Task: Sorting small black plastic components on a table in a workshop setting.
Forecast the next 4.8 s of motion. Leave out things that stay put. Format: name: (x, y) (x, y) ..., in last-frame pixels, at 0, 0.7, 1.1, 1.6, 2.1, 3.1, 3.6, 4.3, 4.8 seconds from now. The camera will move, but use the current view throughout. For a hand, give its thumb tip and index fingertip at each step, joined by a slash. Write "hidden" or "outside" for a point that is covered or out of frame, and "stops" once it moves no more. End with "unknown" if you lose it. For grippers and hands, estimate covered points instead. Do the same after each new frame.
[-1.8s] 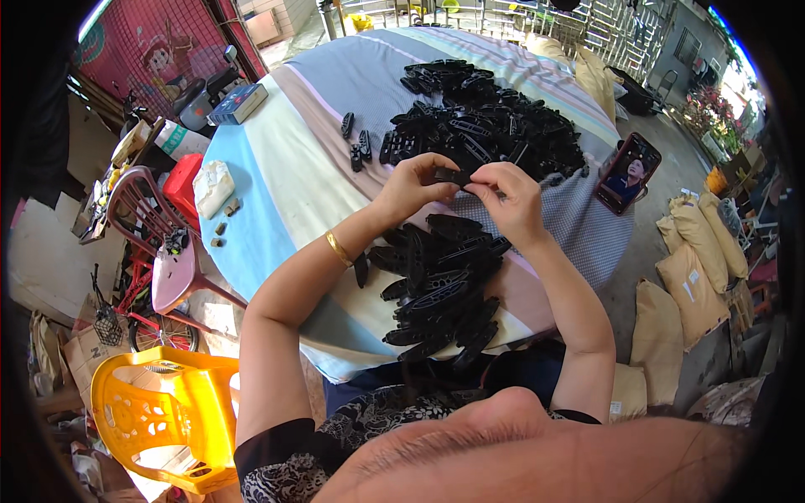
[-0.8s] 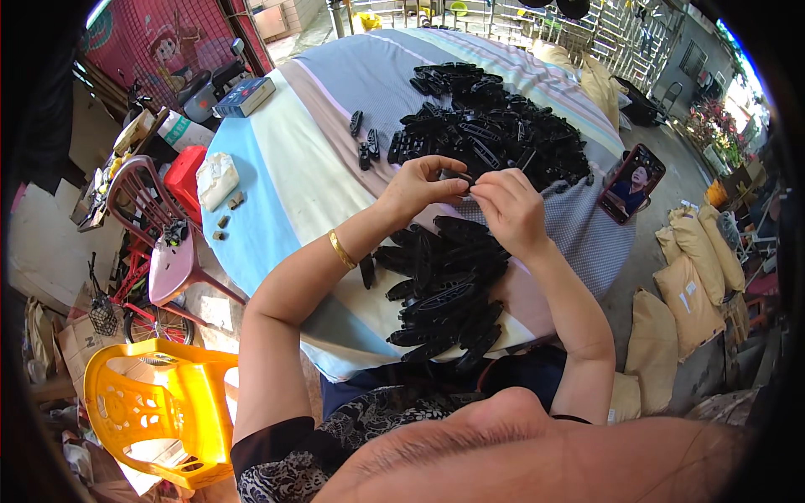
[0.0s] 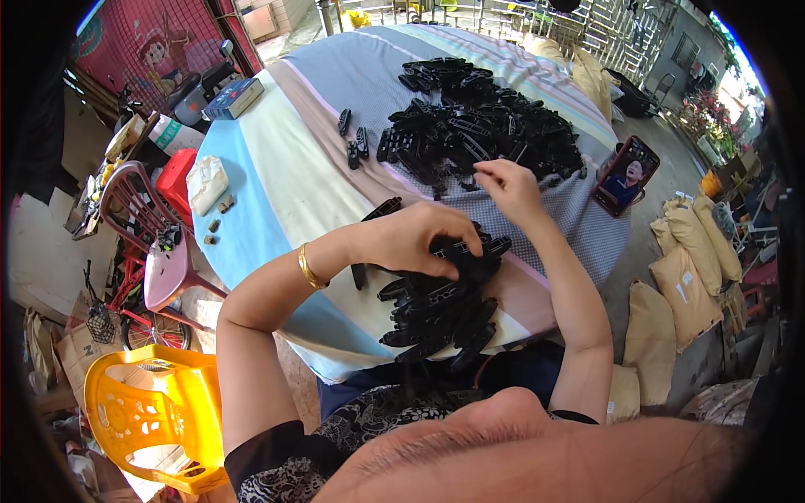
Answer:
black plastic hair clip: (453, 251) (442, 165) (448, 176) (442, 188) (446, 183) (414, 214) (414, 214) (414, 214) hidden
black plastic hair clip: hidden hidden hidden hidden hidden (391, 149) (393, 149) (447, 166) (431, 182)
left hand: (452, 273)/(470, 252) (438, 171)/(437, 154) (448, 187)/(448, 167) (441, 168)/(452, 179) (440, 201)/(448, 181) (391, 161)/(392, 143) (386, 159)/(386, 145) (433, 177)/(437, 155) (432, 161)/(443, 163)
right hand: (476, 175)/(476, 166) (468, 176)/(472, 169) (467, 183)/(468, 177) (470, 196)/(458, 189) (448, 200)/(453, 170) (453, 193)/(452, 185) (463, 173)/(462, 160) (466, 167)/(466, 157) (450, 191)/(448, 179)

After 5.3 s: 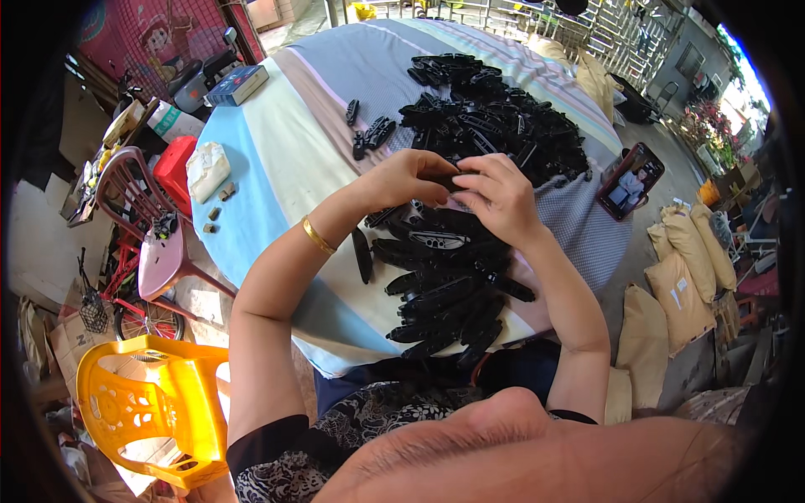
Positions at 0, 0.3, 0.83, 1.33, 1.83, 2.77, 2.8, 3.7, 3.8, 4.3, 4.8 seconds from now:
heap of black hair clips: (445, 279) (445, 279) (444, 283) (484, 320) (510, 352) hidden hidden hidden hidden hidden hidden
large heap of black plastic parts: (493, 127) (493, 127) (493, 127) (493, 127) (493, 127) (493, 127) (493, 127) (477, 138) (482, 143) (465, 182) (480, 189)
black plastic hair clip: (448, 181) (460, 182) (399, 201) hidden hidden hidden hidden hidden hidden hidden hidden
left hand: (443, 196)/(454, 178) (449, 194)/(463, 172) (402, 211)/(403, 186) (482, 278)/(478, 260) (483, 382)/(495, 357) (375, 154)/(362, 137) (364, 138)/(349, 121) (438, 100)/(438, 95) (453, 106)/(455, 101) (446, 153)/(437, 138) (456, 172)/(462, 143)
right hand: (461, 190)/(459, 171) (457, 196)/(457, 171) (465, 272)/(447, 225) (508, 305)/(507, 269) (512, 375)/(518, 334) (489, 383)/(485, 371) (486, 387)/(485, 373) (509, 103)/(512, 108) (506, 108)/(509, 108) (459, 143)/(464, 135) (535, 173)/(536, 165)

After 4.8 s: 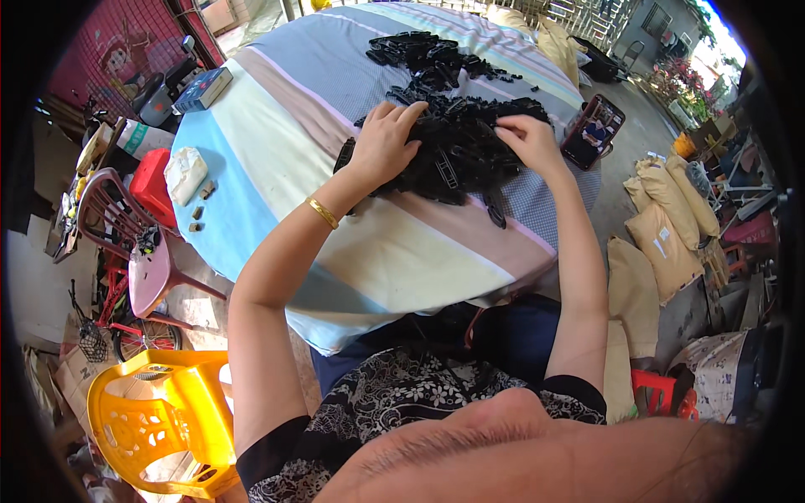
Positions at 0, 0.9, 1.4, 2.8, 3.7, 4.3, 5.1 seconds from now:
black plastic hair clip: hidden (466, 228) (466, 220) (473, 255) stops
left hand: (419, 139)/(422, 112) (475, 241)/(470, 209) (465, 228)/(471, 212) (466, 263)/(473, 243) (457, 221)/(457, 199) (457, 214)/(457, 192) (461, 236)/(472, 208)
right hand: (497, 133)/(497, 126) (518, 184)/(533, 178) (485, 230)/(492, 224) (534, 170)/(528, 153) (476, 217)/(479, 206) (480, 216)/(481, 206) (476, 228)/(477, 209)

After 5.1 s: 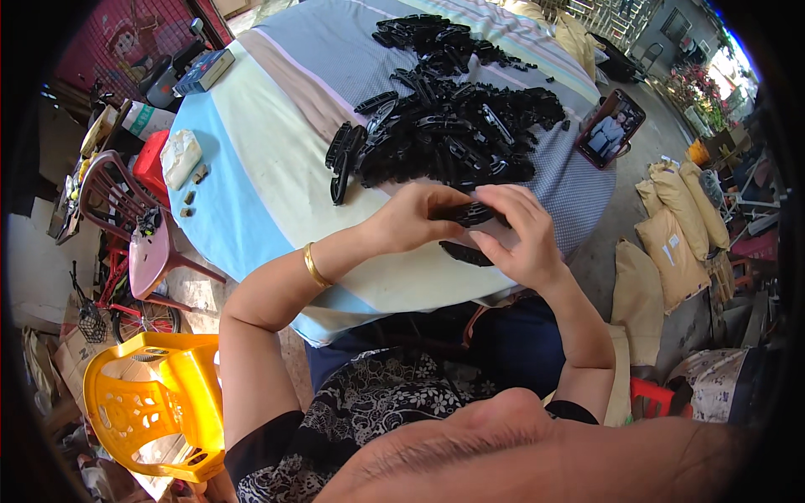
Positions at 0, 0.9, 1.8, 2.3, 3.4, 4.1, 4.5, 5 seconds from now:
black plastic hair clip: (463, 214) (464, 249) stops
black plastic hair clip: hidden hidden (460, 195) (465, 212) (449, 247) stops
black plastic hair clip: hidden hidden hidden hidden (480, 169) (463, 190) (466, 202) (470, 212)
left hand: (463, 233)/(476, 203) (438, 199)/(460, 181) (459, 206)/(464, 184) (468, 226)/(472, 200) (465, 186)/(463, 167) (464, 204)/(468, 182) (464, 184)/(475, 190) (470, 217)/(480, 213)
right hand: (480, 225)/(482, 205) (532, 155)/(531, 140) (485, 210)/(482, 204) (470, 232)/(474, 207) (537, 162)/(537, 153) (489, 201)/(489, 195) (498, 200)/(498, 193) (485, 228)/(480, 219)

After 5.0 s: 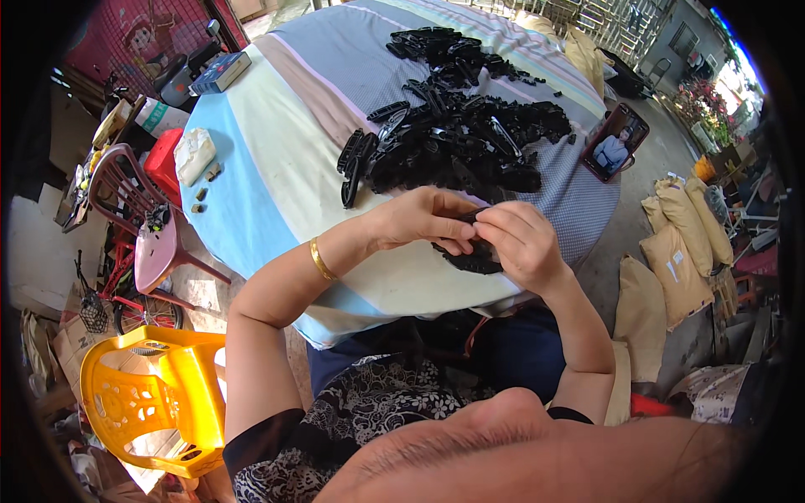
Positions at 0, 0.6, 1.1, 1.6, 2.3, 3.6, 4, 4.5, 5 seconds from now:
black plastic hair clip: (474, 220) (487, 219) (453, 246) stops
black plastic hair clip: hidden hidden hidden (474, 183) (474, 195) (478, 216) (484, 208) (464, 226) (443, 246)
left hand: (474, 225)/(483, 221) (461, 232)/(482, 206) (460, 204)/(472, 185) (474, 195)/(472, 165) (470, 200)/(477, 180) (459, 233)/(483, 199) (461, 225)/(481, 195) (464, 239)/(465, 216) (467, 206)/(475, 184)
right hand: (488, 235)/(484, 226) (479, 228)/(485, 195) (539, 169)/(532, 152) (511, 193)/(514, 173) (499, 210)/(497, 204) (473, 231)/(482, 194) (482, 216)/(487, 187) (520, 171)/(520, 154) (498, 189)/(496, 169)

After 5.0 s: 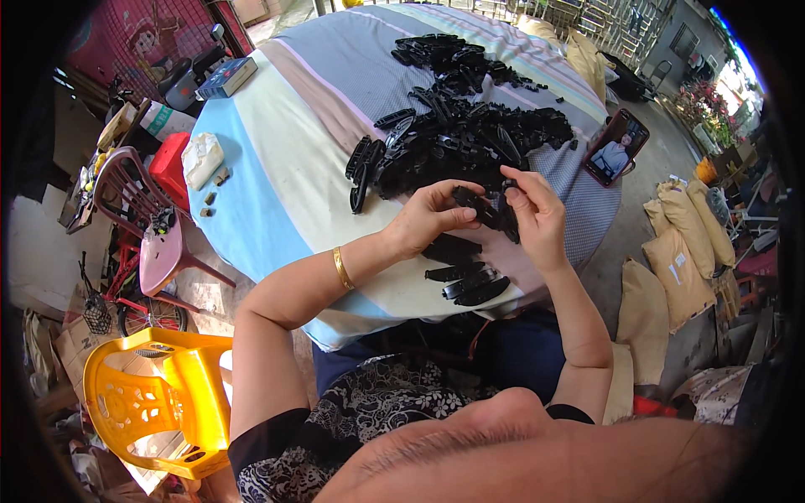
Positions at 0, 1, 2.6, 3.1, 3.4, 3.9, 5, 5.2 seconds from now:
black plastic hair clip: (475, 206) (461, 225) (455, 239) (455, 239) (455, 239) (455, 239) hidden hidden
black plastic hair clip: hidden hidden (463, 200) (467, 214) (476, 208) (470, 203) (476, 223) (479, 225)
left hand: (472, 211)/(480, 190) (468, 202)/(478, 218) (462, 204)/(468, 189) (465, 217)/(470, 202) (468, 211)/(475, 191) (466, 212)/(472, 190) (466, 238)/(484, 209) (464, 239)/(481, 214)
right hand: (503, 195)/(500, 176) (491, 234)/(482, 220) (531, 176)/(534, 170) (540, 198)/(535, 189) (535, 190)/(542, 179) (491, 221)/(487, 212) (479, 234)/(488, 207) (476, 236)/(485, 214)

